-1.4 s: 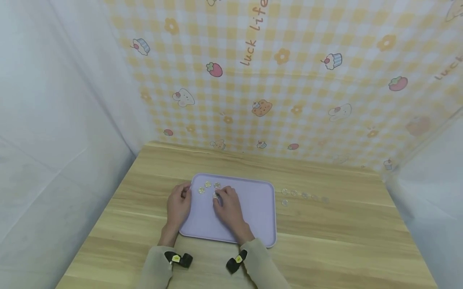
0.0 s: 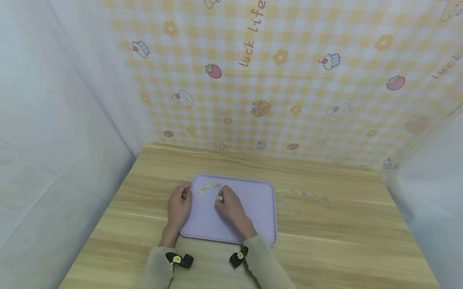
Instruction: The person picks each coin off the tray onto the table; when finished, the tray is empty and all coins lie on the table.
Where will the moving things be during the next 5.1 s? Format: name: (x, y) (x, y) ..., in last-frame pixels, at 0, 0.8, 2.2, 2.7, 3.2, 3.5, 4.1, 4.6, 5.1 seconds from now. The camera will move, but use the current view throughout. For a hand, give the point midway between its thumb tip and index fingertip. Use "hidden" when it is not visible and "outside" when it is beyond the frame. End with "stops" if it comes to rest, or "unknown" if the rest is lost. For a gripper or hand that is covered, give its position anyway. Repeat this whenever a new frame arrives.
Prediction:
silver coin: (220, 197) (219, 197) (217, 196) (216, 198) (218, 197) (229, 198) (246, 197) (259, 196) (274, 195)
right hand: (216, 200) (214, 201) (213, 199) (212, 202) (214, 201) (225, 201) (243, 199) (256, 198) (270, 198)

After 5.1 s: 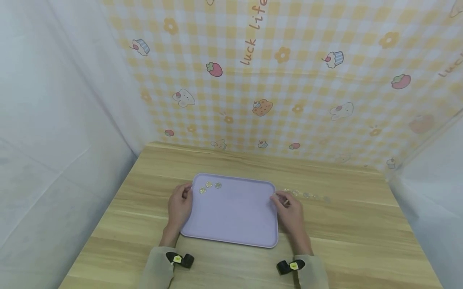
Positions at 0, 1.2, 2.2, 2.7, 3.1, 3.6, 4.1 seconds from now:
silver coin: (275, 195) (297, 197) (294, 202) (294, 203) stops
right hand: (271, 198) (296, 200) (293, 204) (292, 204) (293, 204) (297, 201) (302, 199)

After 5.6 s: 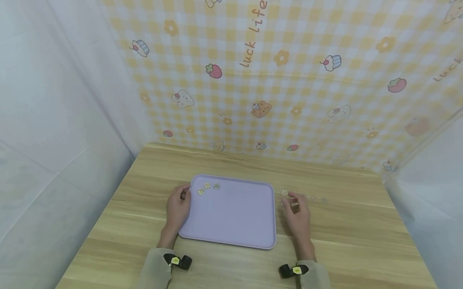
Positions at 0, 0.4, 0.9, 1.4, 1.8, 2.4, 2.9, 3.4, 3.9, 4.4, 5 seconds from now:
right hand: (284, 199) (278, 199) (269, 200) (262, 201) (254, 202) (239, 198) (227, 195) (217, 190) (212, 187) stops

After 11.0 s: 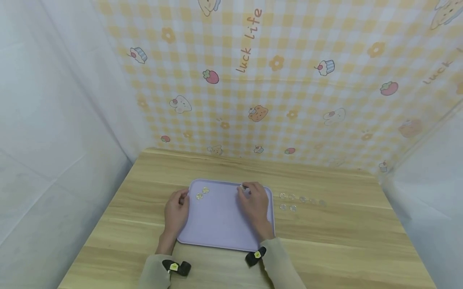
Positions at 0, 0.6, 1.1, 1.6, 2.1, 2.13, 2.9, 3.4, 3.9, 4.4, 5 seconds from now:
silver coin: (240, 186) (253, 186) (264, 188) (277, 190) (290, 194) (291, 194) (306, 199) (307, 203) (301, 208) stops
right hand: (238, 188) (252, 187) (263, 190) (276, 192) (289, 196) (290, 197) (308, 202) (306, 206) (300, 210) stops

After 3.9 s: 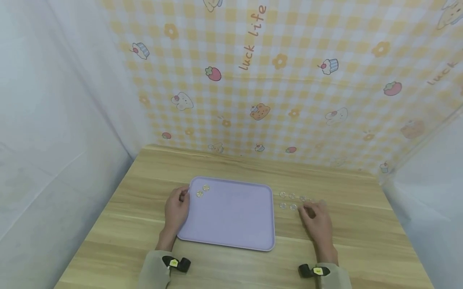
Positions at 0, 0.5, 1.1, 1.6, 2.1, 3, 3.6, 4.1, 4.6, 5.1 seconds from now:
right hand: (300, 209) (300, 209) (299, 211) (300, 208) (308, 203) (306, 206) (298, 206) (291, 207) (281, 207) (273, 204)

